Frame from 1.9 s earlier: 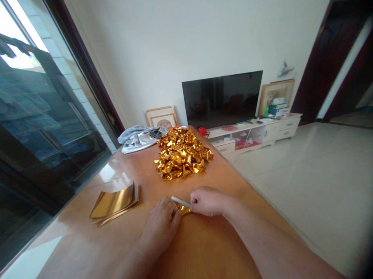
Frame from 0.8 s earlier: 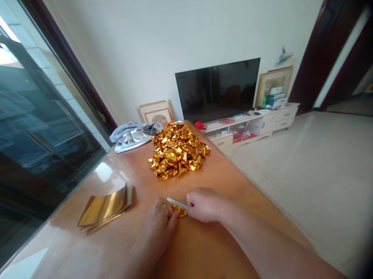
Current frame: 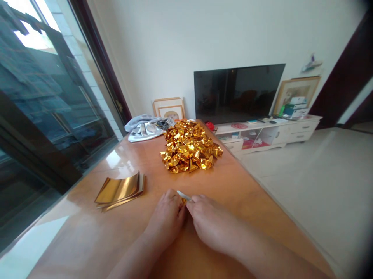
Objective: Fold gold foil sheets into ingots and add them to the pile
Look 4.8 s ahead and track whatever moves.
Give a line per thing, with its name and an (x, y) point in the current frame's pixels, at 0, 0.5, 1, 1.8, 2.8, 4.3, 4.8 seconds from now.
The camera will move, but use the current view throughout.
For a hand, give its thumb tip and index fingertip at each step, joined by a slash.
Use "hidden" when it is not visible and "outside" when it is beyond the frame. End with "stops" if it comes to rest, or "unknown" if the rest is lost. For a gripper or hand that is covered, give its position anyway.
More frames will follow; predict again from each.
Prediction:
left hand: (183, 204)/(181, 213) (179, 203)/(180, 215) (180, 206)/(177, 215) (176, 213)/(182, 212) (180, 210)/(186, 204) (178, 212)/(189, 209) unknown
right hand: (196, 213)/(188, 215) (196, 212)/(192, 214) (196, 212)/(192, 214) (196, 211)/(191, 214) (192, 217)/(186, 211) (188, 214)/(197, 208) (190, 214)/(199, 209)

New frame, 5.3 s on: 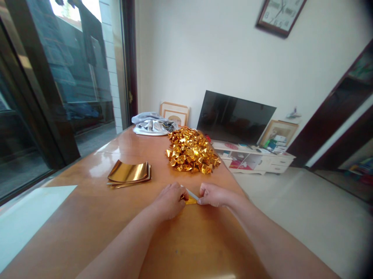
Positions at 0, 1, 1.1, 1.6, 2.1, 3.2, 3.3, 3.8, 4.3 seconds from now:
folded gold foil sheet: (190, 198) (189, 197) (189, 197) (188, 197) (188, 198) (185, 197) stops
left hand: (181, 201)/(187, 200) (183, 197)/(185, 197) (183, 198)/(186, 197) (184, 198)/(185, 197) (184, 198)/(187, 196) (182, 196)/(186, 197) (179, 194)/(183, 191) (179, 192)/(180, 193) unknown
right hand: (200, 204)/(202, 198) (195, 199)/(197, 198) (195, 199)/(196, 198) (197, 198)/(195, 201) (199, 207)/(195, 208) (190, 197)/(189, 197) (189, 197)/(189, 197) (188, 192)/(188, 191) (187, 189)/(186, 193)

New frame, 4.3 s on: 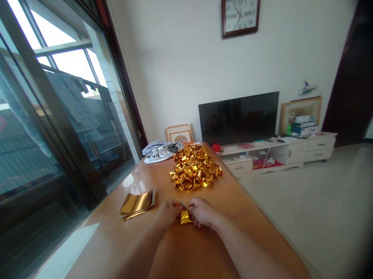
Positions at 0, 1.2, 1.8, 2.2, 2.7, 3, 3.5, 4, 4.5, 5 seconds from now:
folded gold foil sheet: (185, 215) (184, 213) (180, 213) (179, 210) (176, 209) (177, 210) (176, 210) (176, 210) (182, 211) (186, 212)

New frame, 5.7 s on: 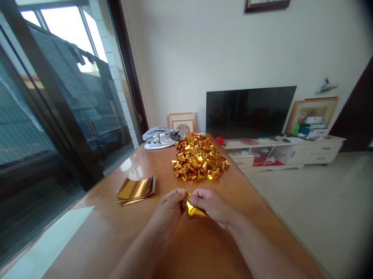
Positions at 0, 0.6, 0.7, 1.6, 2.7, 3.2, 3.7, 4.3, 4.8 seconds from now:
folded gold foil sheet: (193, 208) (192, 205) (192, 205) (191, 209) (185, 201) (185, 198) (188, 199) (188, 206) (189, 209)
left hand: (186, 192)/(187, 198) (188, 192)/(186, 197) (188, 192)/(187, 197) (189, 194)/(189, 204) (180, 191)/(182, 191) (180, 190)/(181, 189) (177, 190)/(181, 190) (190, 198)/(188, 207) (191, 201)/(190, 205)
right hand: (189, 199)/(194, 206) (189, 196)/(194, 204) (189, 196)/(194, 203) (189, 200)/(195, 208) (191, 198)/(193, 206) (192, 194)/(195, 203) (195, 195)/(198, 204) (194, 199)/(197, 205) (195, 198)/(198, 207)

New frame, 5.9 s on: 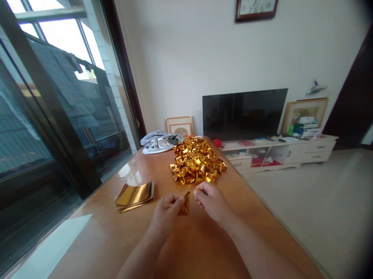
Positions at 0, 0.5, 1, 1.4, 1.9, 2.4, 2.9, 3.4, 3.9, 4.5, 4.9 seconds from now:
folded gold foil sheet: (185, 205) (187, 205) (188, 208) (189, 213) (187, 207) (182, 206) (187, 201) (188, 201) (190, 202) (188, 205) (191, 210)

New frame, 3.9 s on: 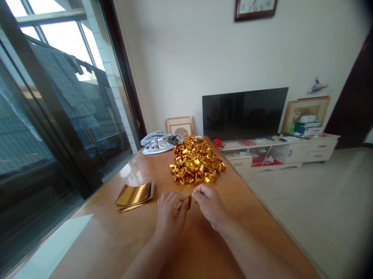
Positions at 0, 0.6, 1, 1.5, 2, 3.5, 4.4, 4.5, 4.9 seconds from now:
folded gold foil sheet: (188, 202) (186, 205) (189, 210) (187, 208) (187, 207) (190, 195) (187, 203) stops
left hand: (190, 201)/(190, 208) (186, 197)/(187, 206) (189, 200)/(187, 211) (188, 199)/(185, 211) (188, 199)/(186, 210) (179, 193)/(182, 201) (183, 197)/(183, 205) (183, 197)/(182, 206) (184, 198)/(182, 201)
right hand: (194, 195)/(196, 199) (194, 192)/(192, 196) (193, 197)/(193, 198) (193, 195)/(192, 198) (193, 194)/(193, 199) (199, 182)/(199, 192) (189, 195)/(190, 203) stops

